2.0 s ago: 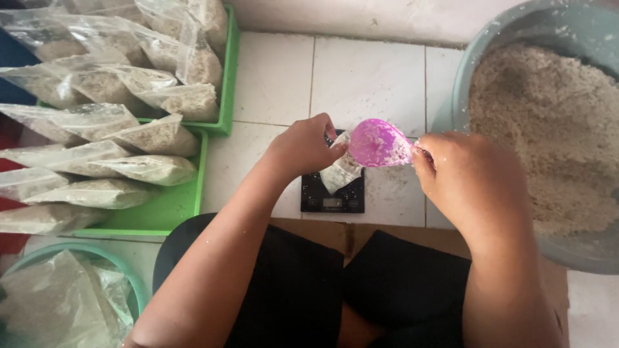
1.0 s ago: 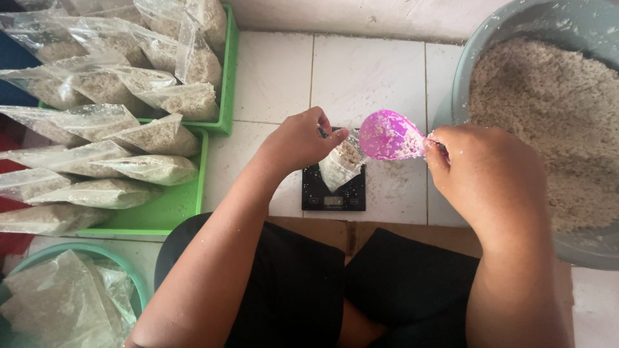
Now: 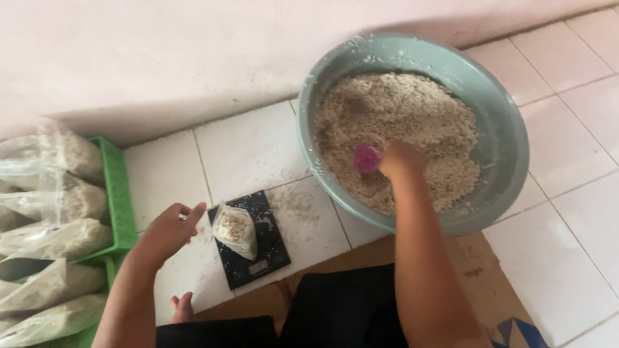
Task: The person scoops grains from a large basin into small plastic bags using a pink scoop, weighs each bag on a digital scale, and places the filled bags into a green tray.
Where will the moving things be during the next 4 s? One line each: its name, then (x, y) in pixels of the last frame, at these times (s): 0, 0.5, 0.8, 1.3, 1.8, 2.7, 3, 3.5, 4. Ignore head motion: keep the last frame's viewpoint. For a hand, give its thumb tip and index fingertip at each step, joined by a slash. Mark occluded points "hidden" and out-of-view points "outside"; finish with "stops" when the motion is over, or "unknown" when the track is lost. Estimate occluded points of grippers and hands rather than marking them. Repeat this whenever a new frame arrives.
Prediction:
pink plastic scoop: (368, 159) (374, 154) (372, 135) (269, 172) (251, 192) (255, 199) stops
left hand: (206, 203)/(192, 218) (200, 205)/(186, 219) (200, 203)/(187, 216) (199, 196)/(198, 210) (223, 217)/(212, 217) (222, 219)/(215, 217) (222, 218)/(214, 218) (214, 210)/(207, 218) (211, 205)/(204, 216)
right hand: (389, 169)/(390, 166) (396, 157)/(396, 163) (403, 148)/(403, 157) (301, 171)/(302, 162) (280, 187)/(283, 183) (286, 191)/(293, 189) stops

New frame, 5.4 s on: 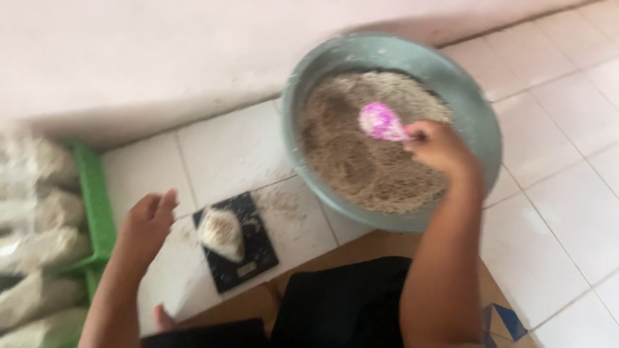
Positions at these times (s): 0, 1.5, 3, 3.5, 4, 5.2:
pink plastic scoop: (382, 122) (234, 207) (225, 221) (229, 215) (220, 221) (228, 213)
small clear bag of grains: (221, 233) (220, 240) (216, 247) (214, 246) (208, 250) (200, 246)
left hand: (173, 193)/(177, 212) (205, 223)/(202, 227) (206, 230)/(206, 227) (210, 219)/(204, 223) (196, 229)/(202, 222) (189, 202)/(186, 210)
right hand: (408, 146)/(403, 135) (269, 203)/(282, 212) (253, 214)/(272, 228) (263, 207)/(281, 222) (254, 213)/(273, 223) (265, 203)/(282, 217)

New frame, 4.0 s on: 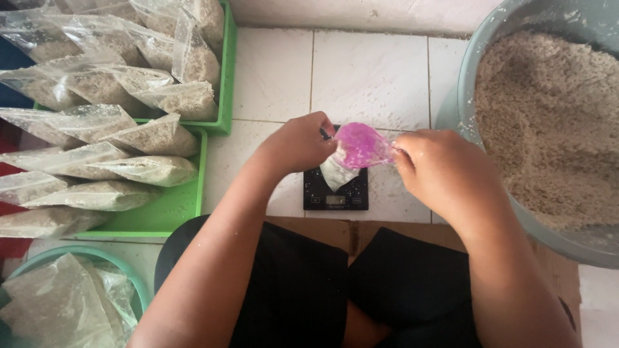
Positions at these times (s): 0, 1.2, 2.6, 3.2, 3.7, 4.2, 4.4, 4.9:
pink plastic scoop: (362, 146) (376, 142) (390, 137) (386, 132) (382, 135) (380, 134) (383, 132) (370, 142)
left hand: (332, 143)/(332, 139) (343, 112)/(328, 119) (344, 116)/(330, 122) (344, 115)/(330, 121) (343, 115)/(329, 120) (346, 117)/(329, 127) (346, 122)/(330, 130) (340, 143)/(330, 145)
right hand: (402, 154)/(420, 173) (423, 149)/(438, 172) (432, 141)/(428, 135) (429, 141)/(424, 133) (428, 143)/(424, 138) (429, 146)/(424, 140) (431, 144)/(428, 141) (417, 155)/(422, 174)

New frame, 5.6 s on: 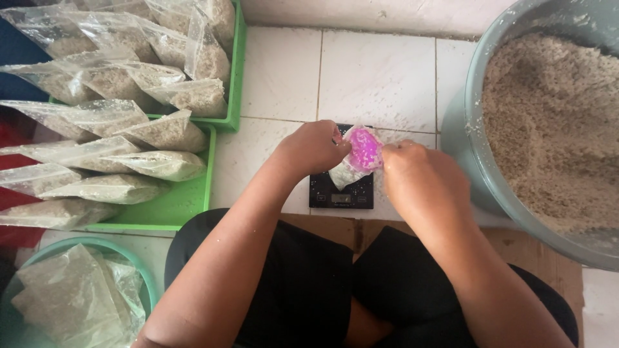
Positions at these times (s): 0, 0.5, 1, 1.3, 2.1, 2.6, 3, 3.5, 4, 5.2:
pink plastic scoop: (364, 150) (371, 145) (395, 137) (401, 132) (539, 137) (522, 167) (546, 177) stops
left hand: (349, 144)/(338, 148) (348, 144)/(337, 142) (353, 122)/(334, 126) (354, 120)/(335, 126) (332, 88)/(326, 82) (331, 102)/(329, 97) (325, 151)/(357, 110) (330, 162)/(344, 129) (333, 159)/(342, 135) (346, 161)/(347, 155)
right hand: (398, 168)/(396, 181) (412, 151)/(426, 174) (439, 145)/(433, 143) (449, 142)/(444, 145) (565, 167)/(554, 152) (540, 164)/(538, 165) (389, 165)/(385, 151) (388, 164)/(387, 158) (355, 175)/(365, 129) (370, 162)/(367, 161)

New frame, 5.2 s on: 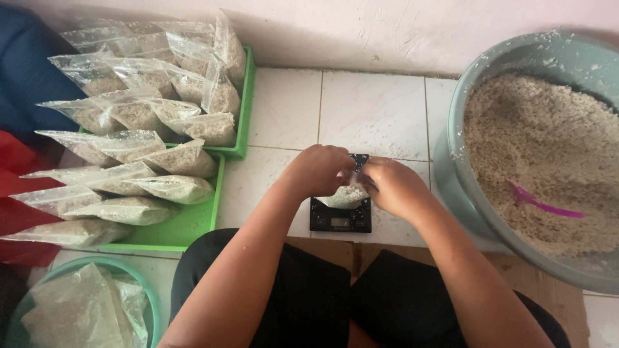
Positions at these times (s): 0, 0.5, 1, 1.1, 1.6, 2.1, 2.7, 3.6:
left hand: (344, 186)/(345, 180) (339, 184)/(346, 167) (334, 180)/(332, 170) (330, 177)/(334, 168) (348, 182)/(347, 176) (344, 182)/(343, 170) (338, 181)/(339, 168) (345, 183)/(346, 176)
right hand: (366, 186)/(364, 185) (371, 183)/(374, 178) (378, 184)/(377, 182) (375, 185)/(378, 183) (360, 182)/(362, 182) (366, 184)/(371, 183) (371, 184)/(375, 179) (363, 184)/(366, 181)

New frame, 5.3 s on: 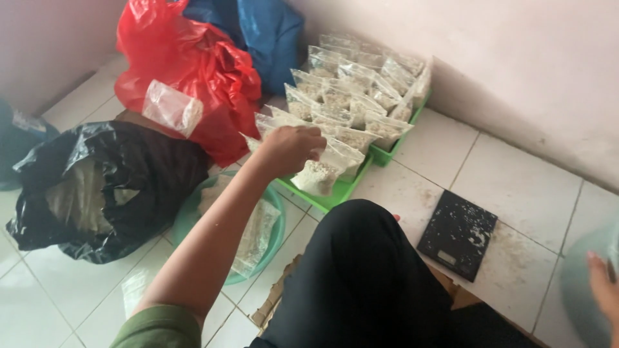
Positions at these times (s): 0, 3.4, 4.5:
small clear bag of grains: (316, 174) (331, 175) (331, 175)
left hand: (314, 152)/(316, 154) (294, 197)/(272, 179) (207, 191)/(207, 183)
right hand: (592, 254)/(595, 253) (604, 259)/(604, 258) (607, 255)/(614, 257)

